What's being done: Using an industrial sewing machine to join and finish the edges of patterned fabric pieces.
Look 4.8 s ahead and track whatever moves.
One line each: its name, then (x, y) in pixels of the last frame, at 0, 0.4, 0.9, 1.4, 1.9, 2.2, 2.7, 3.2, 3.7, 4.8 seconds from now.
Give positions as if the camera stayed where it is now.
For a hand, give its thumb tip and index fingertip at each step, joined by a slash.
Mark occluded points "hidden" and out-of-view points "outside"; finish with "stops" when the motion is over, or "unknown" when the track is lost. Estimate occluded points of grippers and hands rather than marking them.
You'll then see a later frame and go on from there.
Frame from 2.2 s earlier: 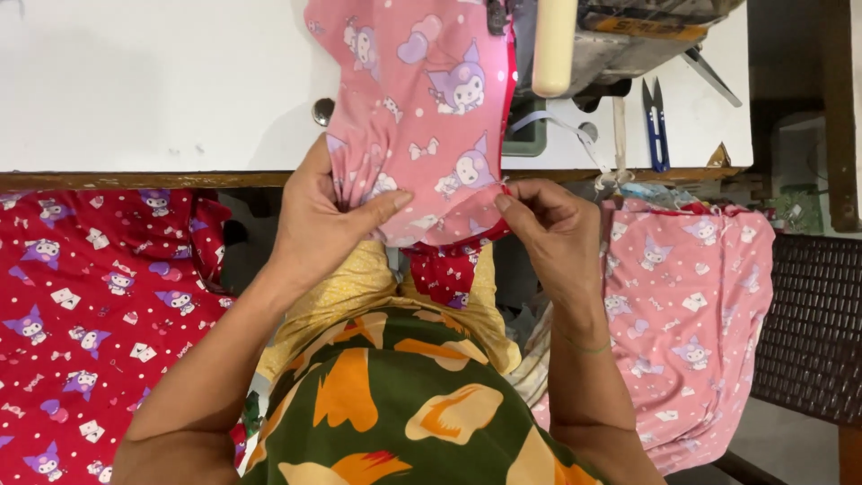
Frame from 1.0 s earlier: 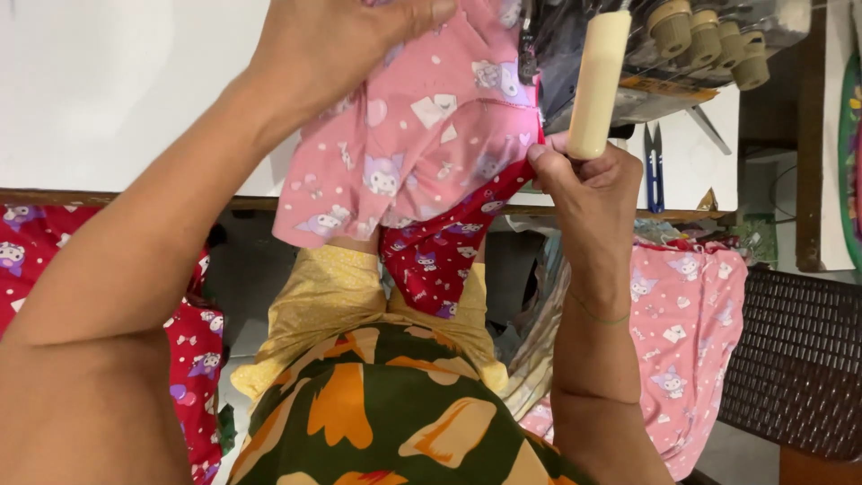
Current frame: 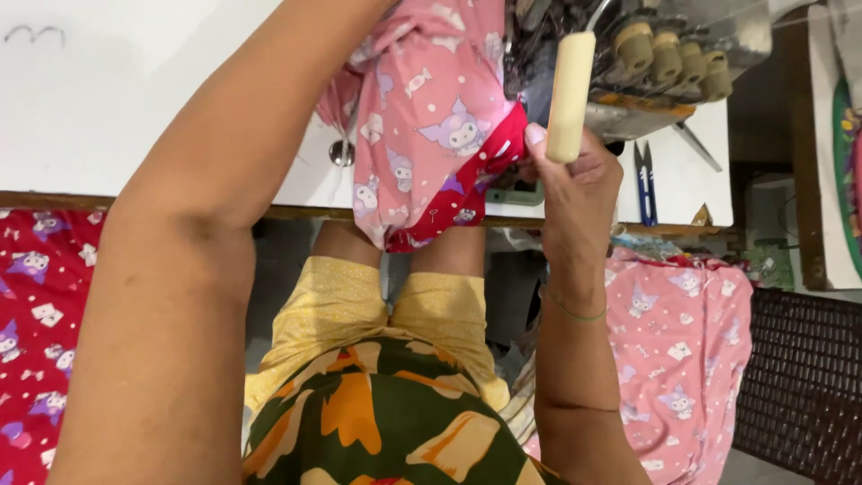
pink and red patterned fabric garment: (428, 121) (431, 156) (447, 159) (452, 168) (465, 177) (464, 174) (457, 153) (448, 135) (422, 124) (437, 167)
left hand: outside/(387, 19) (455, 224)/(448, 208) (463, 228)/(459, 220) (491, 282)/(498, 269) (524, 297)/(539, 280) (527, 298)/(532, 282) (528, 274)/(520, 263) (505, 184)/(516, 174) (477, 187)/(516, 171) (468, 178)/(480, 166)
right hand: (527, 134)/(530, 149) (493, 207)/(490, 199) (500, 229)/(504, 220) (506, 250)/(522, 241) (526, 250)/(526, 238) (517, 249)/(527, 240) (518, 236)/(525, 244) (519, 246)/(539, 241) (506, 240)/(519, 240) (486, 221)/(501, 204)

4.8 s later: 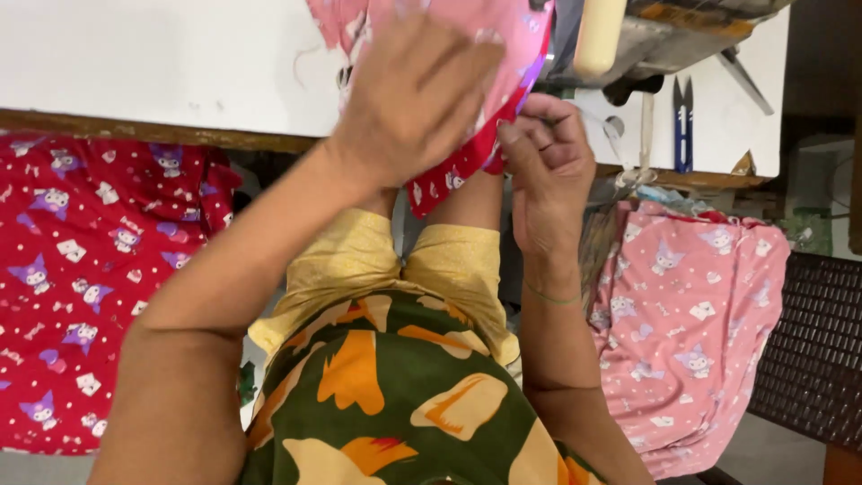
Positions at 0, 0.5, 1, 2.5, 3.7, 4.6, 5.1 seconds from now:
pink and red patterned fabric garment: (451, 61) (438, 155) (444, 197) (457, 189) (454, 72) (468, 109) (471, 53)
left hand: (486, 71)/(501, 55) (462, 237)/(459, 229) (440, 305)/(437, 283) (386, 204)/(397, 190) (369, 31)/outside (495, 209)/(515, 175) (492, 177)/(520, 166)
right hand: (504, 131)/(523, 112) (485, 224)/(488, 211) (453, 284)/(460, 271) (492, 321)/(489, 318) (510, 204)/(501, 206) (499, 210)/(509, 192) (516, 198)/(533, 183)

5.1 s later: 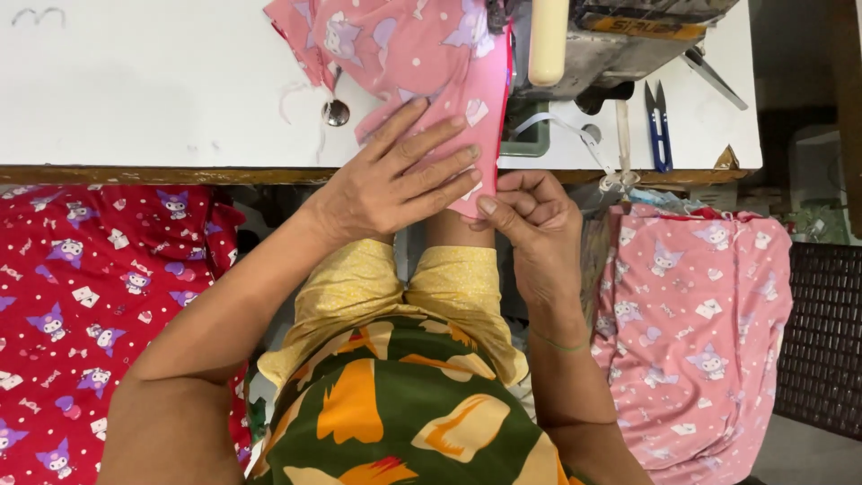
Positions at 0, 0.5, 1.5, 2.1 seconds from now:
pink and red patterned fabric garment: (424, 74) (397, 39) outside outside
blue thread snips: (659, 128) (659, 128) (653, 105) (506, 120)
left hand: (456, 184)/(480, 170) (441, 121)/(462, 95) (387, 37)/outside (371, 40)/(370, 41)
right hand: (483, 202)/(500, 188) (486, 114)/(520, 109) (642, 111)/(658, 113) (471, 115)/(496, 111)

